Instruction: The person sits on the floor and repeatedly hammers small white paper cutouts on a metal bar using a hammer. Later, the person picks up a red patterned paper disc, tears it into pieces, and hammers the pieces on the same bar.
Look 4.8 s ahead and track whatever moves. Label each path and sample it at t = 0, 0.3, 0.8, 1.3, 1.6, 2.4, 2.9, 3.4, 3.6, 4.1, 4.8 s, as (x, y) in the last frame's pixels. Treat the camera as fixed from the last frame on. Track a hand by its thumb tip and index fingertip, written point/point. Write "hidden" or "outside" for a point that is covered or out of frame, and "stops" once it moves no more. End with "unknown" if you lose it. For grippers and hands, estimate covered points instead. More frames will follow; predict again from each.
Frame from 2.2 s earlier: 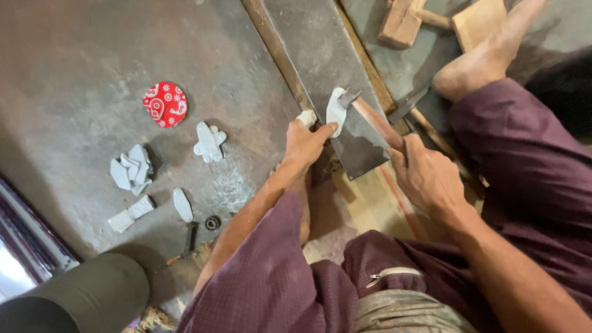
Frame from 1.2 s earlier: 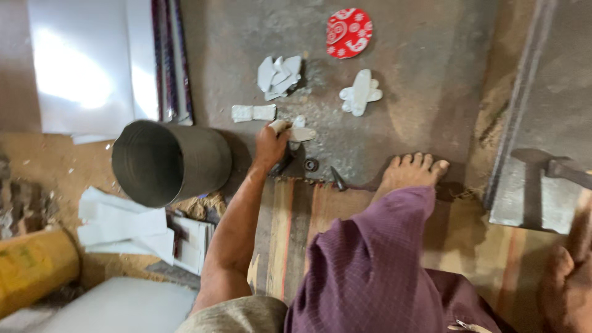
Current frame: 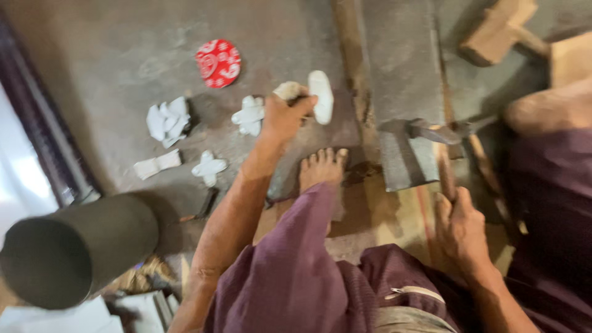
metal hammer with wooden handle: (444, 165) (449, 168) (461, 105) (442, 117) (456, 132) (466, 153) (465, 126) (443, 158) (460, 159) (453, 155) (452, 137)
white oval cutout: (321, 96) (392, 110) (390, 100) (389, 101) (390, 97) (395, 107) (396, 108) (392, 110) (386, 114) (386, 113) (196, 163)
left hand: (316, 101)/(312, 98) (390, 112)/(380, 109) (389, 106)/(367, 114) (389, 106)/(366, 108) (389, 102)/(362, 97) (392, 104)/(374, 105) (392, 107)/(365, 111) (385, 108)/(364, 107) (347, 125)/(347, 120) (389, 121)/(362, 101) (193, 162)/(187, 159)
right hand: (442, 195)/(450, 197) (448, 197)/(457, 205) (456, 143)/(472, 138) (446, 154)/(465, 156) (457, 172)/(476, 177) (467, 187)/(483, 191) (461, 166)/(481, 169) (448, 200)/(463, 198) (453, 193)/(469, 198) (445, 189)/(460, 195) (441, 176)/(457, 185)

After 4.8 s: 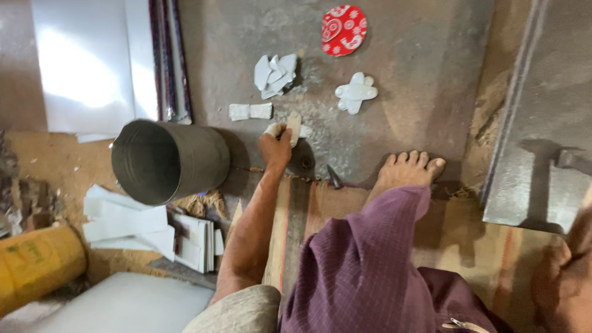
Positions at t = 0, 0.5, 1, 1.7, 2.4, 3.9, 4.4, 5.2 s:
metal hammer with wooden handle: (585, 199) (583, 208) outside (561, 191) outside outside (563, 206) (574, 187)
white oval cutout: (293, 129) hidden hidden (316, 135) (316, 135) (316, 135) (316, 135) hidden
white oval cutout: (356, 93) (361, 90) (377, 94) (524, 122) (525, 129) (532, 142) (533, 142) (328, 120)
left hand: (290, 127)/(285, 122) (351, 102)/(357, 83) (381, 96)/(380, 83) (520, 129)/(503, 114) (528, 133)/(510, 122) (537, 139)/(504, 135) (538, 140)/(502, 133) (326, 123)/(325, 117)
right hand: (549, 235)/(564, 251) (552, 242)/(569, 258) outside (563, 237)/(546, 247) (582, 233)/outside (589, 240)/outside (552, 251)/(572, 265) unknown

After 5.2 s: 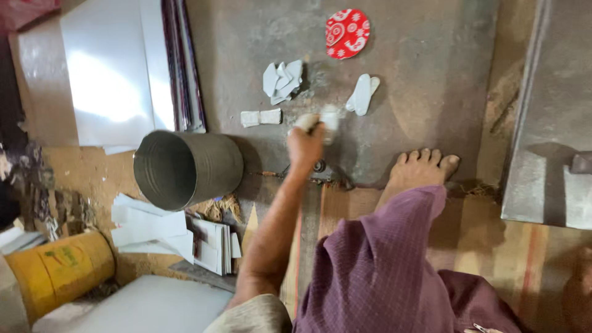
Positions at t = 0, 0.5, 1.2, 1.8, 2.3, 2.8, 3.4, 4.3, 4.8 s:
metal hammer with wooden handle: (587, 179) outside outside outside outside outside outside (591, 165) (591, 210)
white oval cutout: (328, 122) (309, 134) (303, 134) stops
white oval cutout: (362, 94) (362, 94) (358, 93) (526, 119) (538, 124) (535, 123) (551, 133) (533, 133) (532, 131)
left hand: (326, 125)/(326, 119) (303, 125)/(304, 117) (361, 92)/(353, 88) (509, 116)/(505, 110) (534, 123)/(500, 107) (531, 125)/(508, 120) (544, 129)/(557, 107) (528, 130)/(497, 122) (525, 127)/(493, 119)

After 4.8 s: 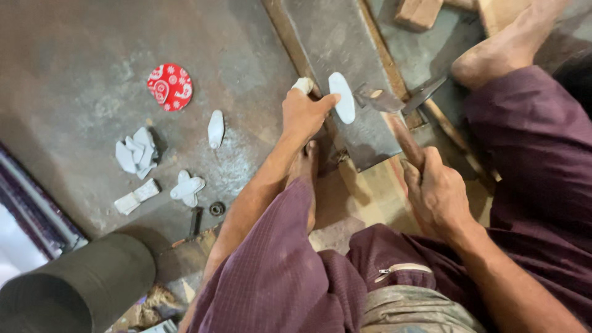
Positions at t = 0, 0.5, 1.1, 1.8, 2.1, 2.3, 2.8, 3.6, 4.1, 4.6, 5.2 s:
metal hammer with wooden handle: (401, 132) (381, 103) (423, 120) (401, 132) (407, 133) (404, 113) (388, 88) (413, 126) (412, 125) (390, 113) (427, 164)
white oval cutout: (342, 97) (272, 127) (179, 189) stops
white oval cutout: (216, 129) (216, 129) (216, 129) (304, 90) (330, 92) (331, 92) (332, 92) (336, 99) (335, 100) (335, 99) (314, 121)
left hand: (336, 97)/(316, 100) (256, 133)/(254, 128) (196, 143)/(187, 139) (294, 96)/(289, 93) (327, 96)/(316, 98) (328, 94)/(312, 95) (330, 95)/(318, 98) (330, 91)/(334, 88) (327, 94)/(320, 99) (329, 95)/(310, 92) (314, 129)/(306, 115)
right hand: (407, 168)/(423, 167) (347, 180)/(351, 157) (423, 161)/(436, 161) (420, 160)/(430, 151) (413, 167)/(417, 166) (415, 149)/(427, 147) (393, 125)/(411, 122) (418, 160)/(433, 160) (416, 155)/(432, 157) (397, 150)/(413, 145) (433, 180)/(454, 166)

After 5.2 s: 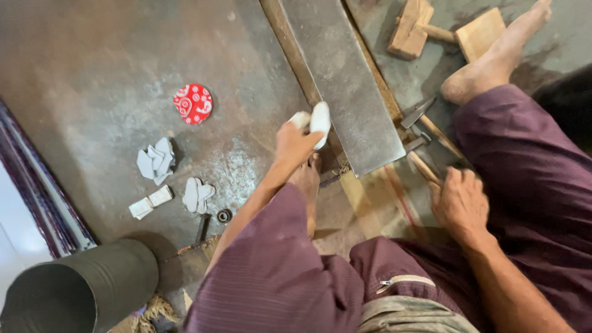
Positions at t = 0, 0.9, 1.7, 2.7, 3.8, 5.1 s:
metal hammer with wooden handle: (424, 167) (412, 154) stops
wooden mallet: (411, 28) (411, 28) (411, 28) (388, 68) (328, 55) (307, 59)
long metal bar: (337, 69) (298, 40) (289, 73) stops
white oval cutout: (320, 125) (171, 215) (217, 172) (285, 95) (304, 92) (298, 94)
left hand: (319, 133)/(312, 122) (165, 229)/(166, 217) (206, 187)/(208, 179) (275, 105)/(276, 95) (292, 98)/(296, 91) (293, 97)/(296, 92)
right hand: (430, 183)/(449, 171) (337, 151)/(372, 130) (416, 47)/(419, 37) (353, 131)/(357, 119) (359, 143)/(372, 143) (344, 135)/(363, 135)

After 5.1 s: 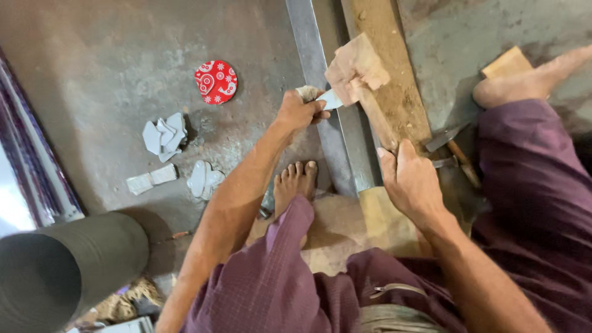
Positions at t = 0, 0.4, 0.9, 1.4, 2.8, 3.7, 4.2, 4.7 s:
wooden mallet: (357, 68) (354, 84) (419, 54) (434, 74) (401, 74) (397, 104) (366, 111) (373, 109)
white oval cutout: (331, 99) (324, 101) (328, 102) (320, 105) (324, 120) (334, 128) (207, 120) (207, 120)
left hand: (325, 102)/(328, 97) (319, 84)/(318, 91) (316, 81)/(310, 97) (311, 81)/(304, 97) (325, 122)/(326, 119) (324, 128)/(320, 121) (192, 167)/(181, 167) (198, 186)/(189, 185)
right hand: (380, 156)/(399, 159) (377, 161)/(393, 165) (400, 158)/(405, 158) (410, 147)/(403, 162) (388, 155)/(387, 159) (400, 167)/(396, 184) (387, 167)/(387, 187) (389, 166)/(387, 183)

